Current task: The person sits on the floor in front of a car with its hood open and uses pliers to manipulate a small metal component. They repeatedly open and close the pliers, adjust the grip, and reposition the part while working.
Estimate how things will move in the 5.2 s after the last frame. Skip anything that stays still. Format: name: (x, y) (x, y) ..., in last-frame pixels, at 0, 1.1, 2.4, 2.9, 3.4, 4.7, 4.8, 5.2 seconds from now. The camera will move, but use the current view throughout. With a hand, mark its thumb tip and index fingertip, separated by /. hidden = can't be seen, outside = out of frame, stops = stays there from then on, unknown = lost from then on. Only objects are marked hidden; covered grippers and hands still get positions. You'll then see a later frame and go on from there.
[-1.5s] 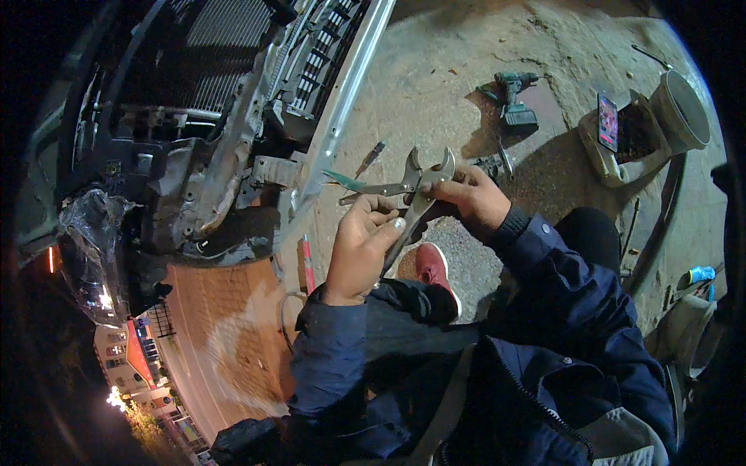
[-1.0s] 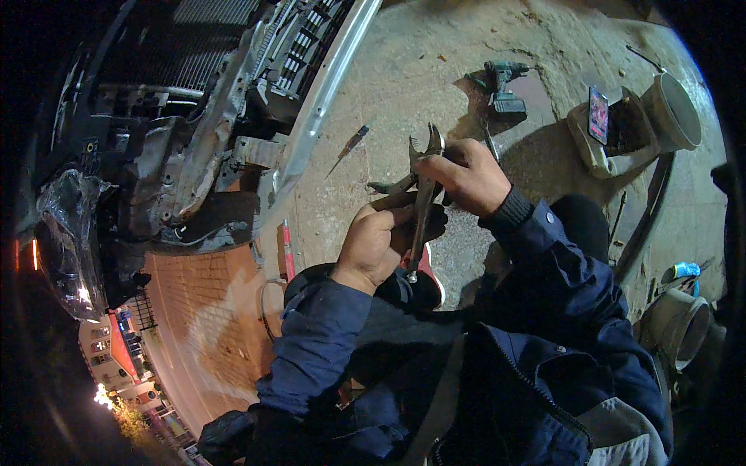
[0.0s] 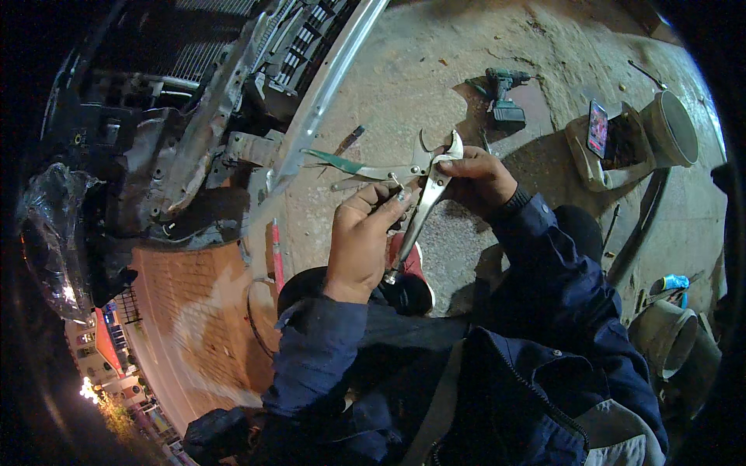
locking pliers with green handle: (429, 177) (446, 181) (465, 209) (464, 196) (436, 220) (472, 240) stops
left hand: (400, 195)/(408, 190) (410, 203)/(423, 193) (469, 244)/(468, 246) (452, 224)/(456, 229) (412, 212)/(412, 215) (449, 269)/(448, 263) (451, 270)/(449, 265) (451, 259)/(449, 256)
right hand: (445, 161)/(428, 159) (459, 177)/(436, 178) (475, 196)/(452, 197) (477, 190)/(452, 182) (450, 218)/(438, 203) (488, 228)/(477, 212) stops

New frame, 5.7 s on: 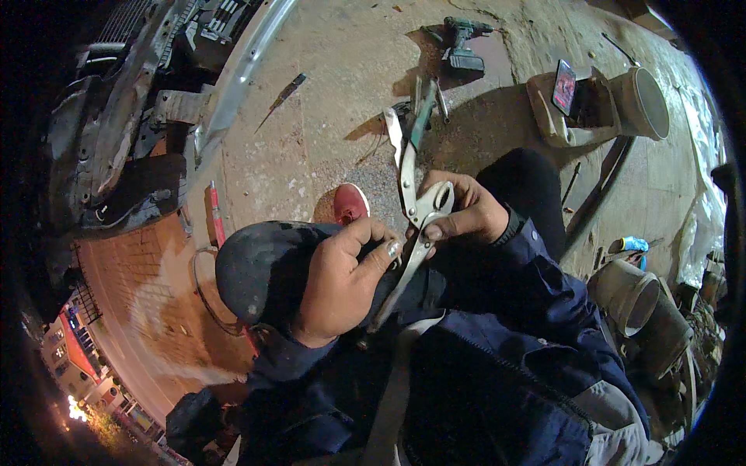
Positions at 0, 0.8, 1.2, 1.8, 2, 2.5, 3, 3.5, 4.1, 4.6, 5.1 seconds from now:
locking pliers with green handle: (421, 224) (429, 265) (425, 269) (426, 276) (430, 277) (442, 285) (438, 291) (440, 288) (443, 290) (435, 284) (415, 286)
left hand: (396, 243)/(397, 242) (406, 266)/(400, 258) (402, 270)/(400, 263) (403, 283)/(409, 268) (402, 282)/(405, 266) (395, 289)/(403, 278) (373, 310)/(370, 301) (369, 308)/(366, 300) (381, 310)/(376, 304) (393, 307)/(397, 294) (391, 309)/(390, 294)
right hand: (429, 235)/(421, 206) (439, 263)/(426, 253) (437, 260)/(423, 243) (434, 264)/(414, 255) (438, 265)/(420, 261) (451, 278)/(439, 273) (452, 294)/(445, 286) (456, 293)/(445, 286) (453, 299)/(445, 289) (447, 290)/(441, 283) (432, 287)/(417, 284)

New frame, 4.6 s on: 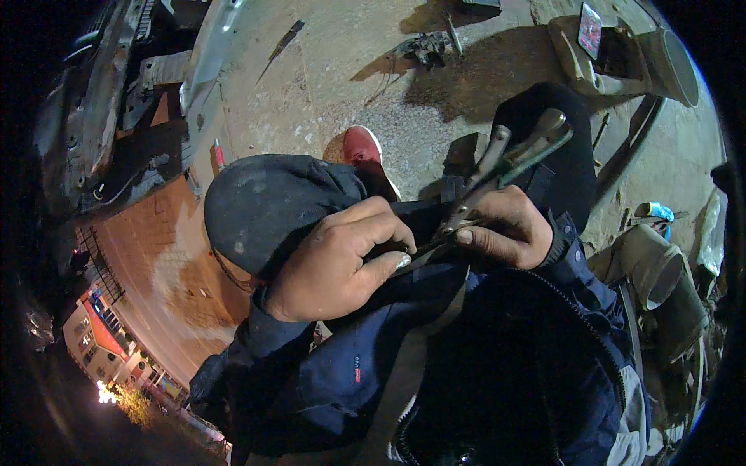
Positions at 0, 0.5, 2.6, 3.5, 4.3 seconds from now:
locking pliers with green handle: (450, 231) (427, 233) (390, 254) (384, 244) (392, 220)
left hand: (400, 258)/(404, 242) (399, 259)/(398, 242) (391, 280)/(385, 277) (384, 269)/(378, 268) (402, 261)/(399, 250)
right hand: (464, 238)/(457, 230) (446, 234)/(430, 231) (405, 247)/(397, 241) (399, 246)/(388, 243) (423, 232)/(413, 212)

